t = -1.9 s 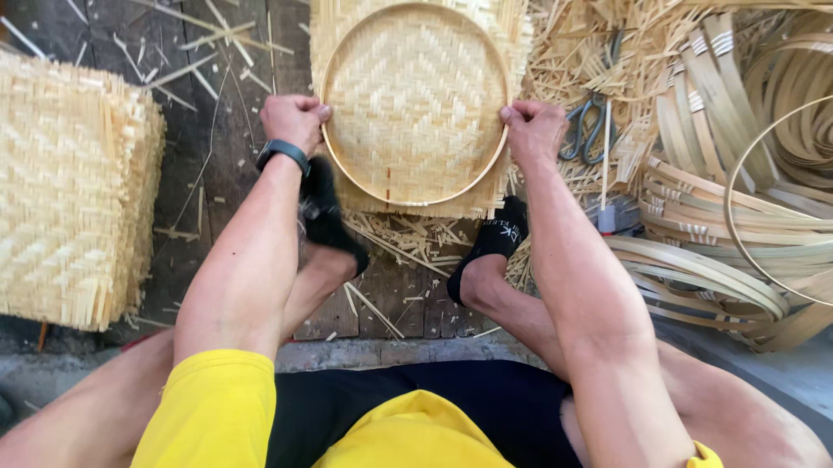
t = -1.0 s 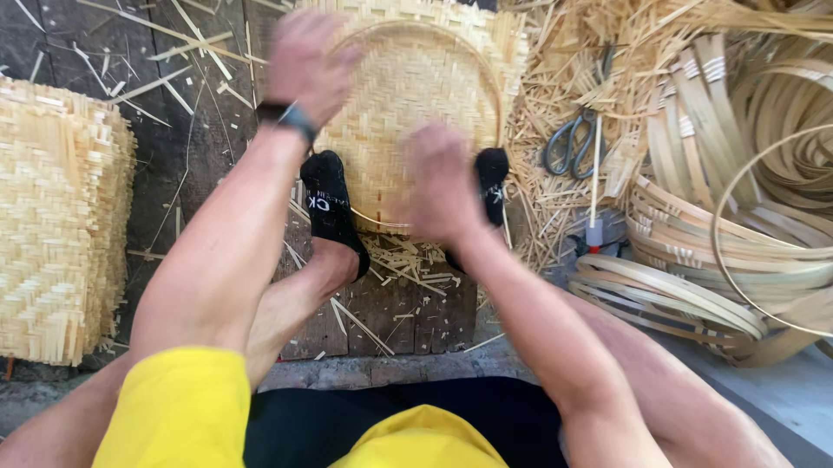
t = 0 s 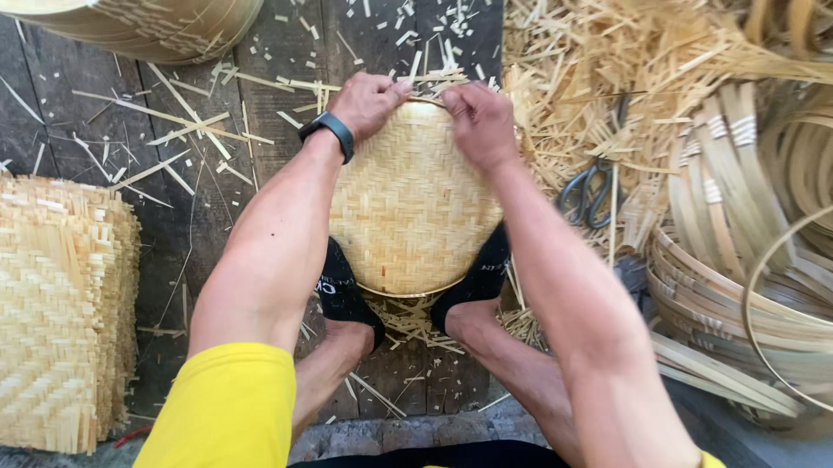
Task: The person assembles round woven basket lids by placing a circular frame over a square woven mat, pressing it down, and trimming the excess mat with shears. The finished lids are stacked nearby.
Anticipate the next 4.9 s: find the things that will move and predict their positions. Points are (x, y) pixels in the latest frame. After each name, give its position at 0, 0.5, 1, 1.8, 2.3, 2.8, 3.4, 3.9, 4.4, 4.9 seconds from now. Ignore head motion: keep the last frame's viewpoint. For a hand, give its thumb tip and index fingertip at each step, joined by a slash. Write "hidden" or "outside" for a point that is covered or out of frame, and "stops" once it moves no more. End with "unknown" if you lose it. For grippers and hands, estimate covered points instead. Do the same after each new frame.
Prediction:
thin bamboo hoop: (414, 196) (414, 200) (407, 203) (409, 219) (433, 224) (420, 232) (422, 242) (420, 221) stops
woven bamboo mat: (414, 196) (414, 200) (407, 203) (409, 216) (433, 236) (420, 228) (422, 238) (423, 219) stops
round wooden mold: hidden hidden hidden hidden (444, 204) (421, 235) (423, 245) (422, 223) stops
metal shears: (597, 175) (597, 175) (597, 175) (597, 175) (597, 175) (597, 175) (597, 175) (578, 182) (576, 187) (555, 247)
left hand: (417, 78)/(405, 102) (412, 77)/(403, 100) (350, 90)/(343, 121) (295, 194)/(304, 199) (265, 177)/(308, 179) (408, 234)/(353, 215) (415, 245)/(380, 209) (473, 251)/(454, 192) stops
right hand: (446, 82)/(446, 95) (472, 98)/(468, 129) (476, 103)/(475, 132) (524, 231)/(525, 233) (598, 189)/(551, 194) (459, 225)/(473, 180) (503, 218)/(510, 203) (569, 216)/(587, 208) (561, 227)/(576, 214) (563, 259)/(563, 259)

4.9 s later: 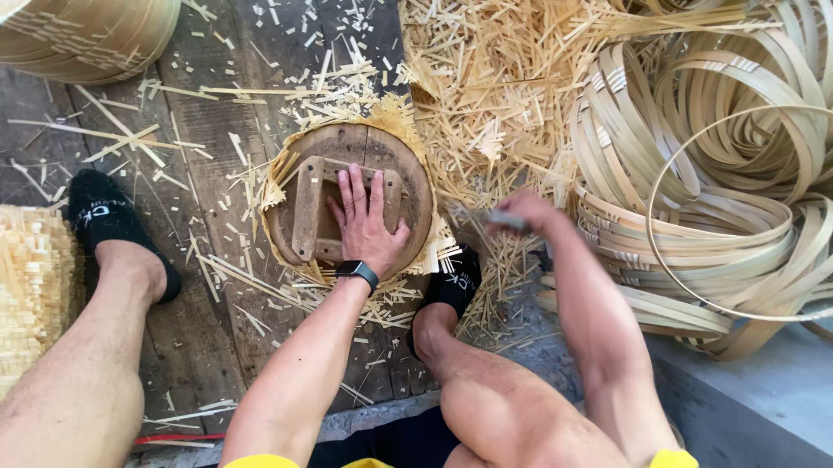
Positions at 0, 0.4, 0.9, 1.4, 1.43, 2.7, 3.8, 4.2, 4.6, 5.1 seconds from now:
thin bamboo hoop: (349, 199) (347, 199) (351, 203) (351, 209) (352, 210) (347, 225) (340, 231) stops
woven bamboo mat: (351, 198) (350, 198) (352, 201) (351, 212) (352, 212) (344, 225) stops
round wooden mold: (349, 199) (347, 199) (350, 203) (350, 209) (352, 210) (347, 225) (339, 231) stops
metal shears: (492, 218) (480, 215) (462, 193) (452, 176) (444, 172) (447, 181) (416, 179) (411, 167) stops
left hand: (404, 223)/(376, 170) (404, 222)/(375, 170) (404, 234)/(381, 174) (390, 252)/(393, 190) (390, 253)/(392, 190) (393, 267)/(369, 204) (400, 235)/(345, 189) (395, 260)/(365, 195) (384, 276)/(378, 207) (357, 287)/(385, 228)
right hand: (493, 223)/(495, 224) (469, 222)/(488, 225) (459, 205)/(482, 195) (456, 190)/(480, 181) (449, 186)/(473, 174) (451, 191)/(473, 174) (443, 198)/(453, 174) (436, 189)/(453, 168) (431, 185)/(453, 162) (435, 190)/(457, 177)

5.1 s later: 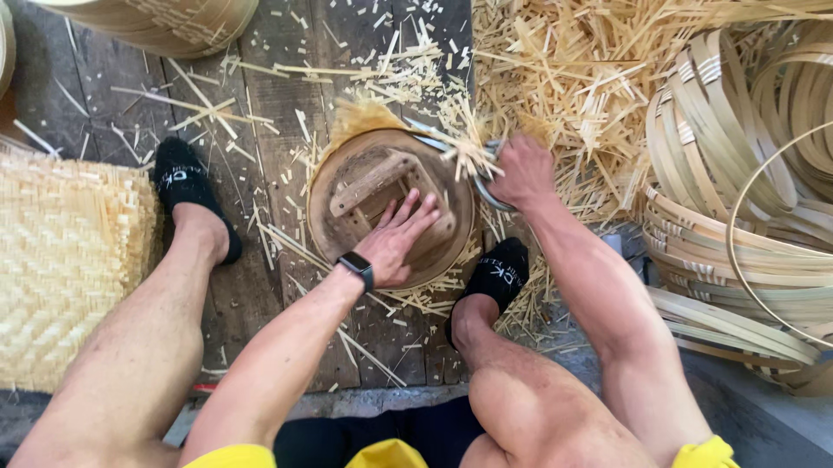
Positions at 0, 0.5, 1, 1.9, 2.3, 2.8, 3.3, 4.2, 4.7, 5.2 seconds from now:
thin bamboo hoop: (391, 211) (390, 205) (392, 204) (394, 212) (391, 215) (386, 225) (383, 225) (380, 225) (382, 226) (393, 197)
round wooden mold: (391, 211) (390, 205) (392, 204) (394, 212) (391, 216) (386, 225) (383, 225) (384, 229) (382, 227) (394, 197)
metal shears: (466, 153) (473, 157) (482, 161) (471, 153) (482, 156) (495, 161) (530, 155) (576, 147) stops
left hand: (402, 269)/(435, 213) (448, 235)/(411, 183) (427, 263)/(424, 201) (380, 286)/(423, 233) (383, 270)/(415, 247) (373, 270)/(398, 264) (366, 275)/(388, 265) (432, 157)/(421, 151) (335, 173)/(328, 169) (334, 242)/(331, 245)
right hand: (489, 179)/(514, 168) (505, 172)/(518, 165) (523, 170)/(524, 169) (505, 171)/(511, 162) (497, 174)/(513, 149) (519, 178)/(526, 171) (527, 155)/(531, 151) (461, 220)/(464, 223) (459, 233)/(464, 234) (469, 220)/(474, 215)

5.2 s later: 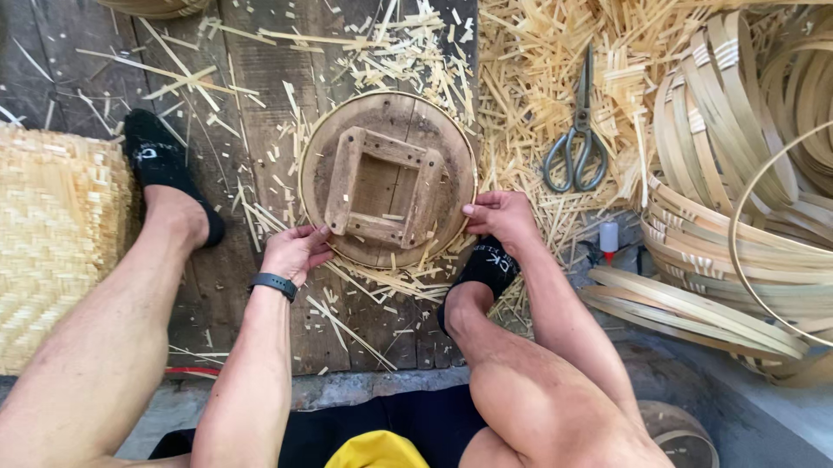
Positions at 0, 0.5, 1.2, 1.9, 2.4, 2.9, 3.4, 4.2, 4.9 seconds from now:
thin bamboo hoop: (388, 179) (387, 177) (384, 146) (277, 74) (371, 143) (379, 127) outside outside outside
woven bamboo mat: hidden hidden (372, 135) (277, 74) (371, 143) (379, 127) outside outside outside
round wooden mold: (388, 179) (387, 178) (394, 155) (456, 197) (427, 179) (398, 161) (369, 143) stops
left hand: (324, 226)/(322, 228) (354, 255)/(349, 254) (337, 187)/(311, 180) (137, 76)/(161, 118) (262, 76)/(279, 117) (410, 240)/(430, 206) (141, 17)/(174, 5) outside outside
right hand: (467, 205)/(471, 200) (460, 223)/(464, 220) (440, 136)/(428, 128) (514, 180)/(465, 171) (476, 223)/(472, 227) (474, 228)/(477, 237) (468, 230)/(470, 234) stops

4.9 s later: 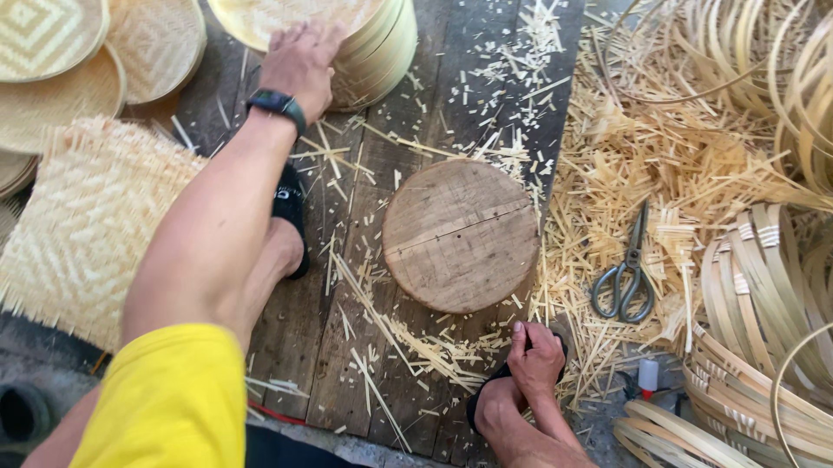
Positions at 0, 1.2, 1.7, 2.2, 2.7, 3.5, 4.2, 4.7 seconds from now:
woven bamboo mat: (88, 227) (88, 227) (471, 246) (465, 232) (508, 255) (454, 230) (461, 234) (461, 234)
thin bamboo hoop: (817, 409) (817, 409) (817, 409) (817, 409) (817, 409) (817, 409) (768, 295) (506, 243)
left hand: (321, 59)/(336, 23) outside (452, 343)/(469, 317) (386, 232)/(376, 229) (463, 313)/(466, 309) (391, 228)/(369, 206) (474, 203)/(498, 206) (354, 194)/(370, 217)
right hand: (518, 324)/(521, 329) (517, 326)/(517, 328) (542, 282)/(537, 279) (491, 275)/(522, 239) (454, 284)/(466, 246) (734, 374)/(771, 374) outside (662, 274)/(659, 236)

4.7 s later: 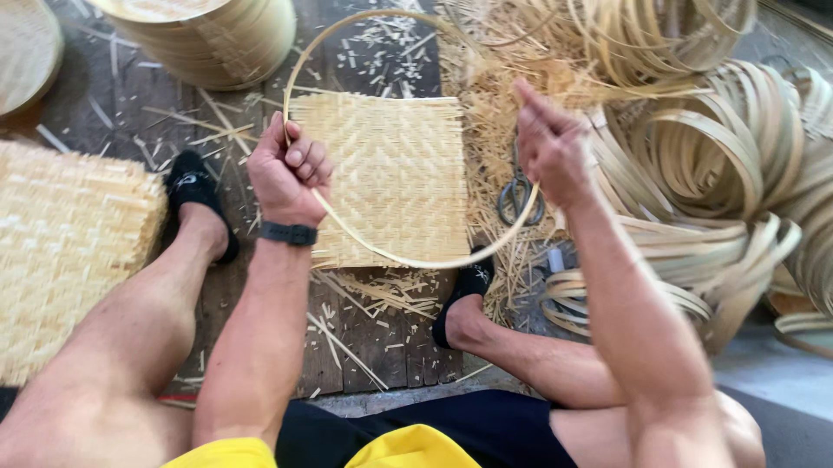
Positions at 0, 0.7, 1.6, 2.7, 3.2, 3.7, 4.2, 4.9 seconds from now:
thin bamboo hoop: (414, 138) (381, 134) (378, 180) (377, 177) (381, 169) (381, 171) (379, 177) (382, 178)
left hand: (275, 115)/(294, 132) (259, 128)/(277, 140) (307, 186)/(299, 180) (307, 182)/(301, 182) (377, 91)/(376, 99) (376, 94)/(372, 104) (379, 100)/(377, 111) (379, 97)/(376, 112)
right hand: (521, 112)/(512, 87) (489, 155)/(491, 128) (446, 177)/(454, 171) (443, 172)/(447, 170) (343, 248)/(346, 202) (387, 112)/(386, 96) (421, 98)/(419, 122) (419, 99)/(418, 132)

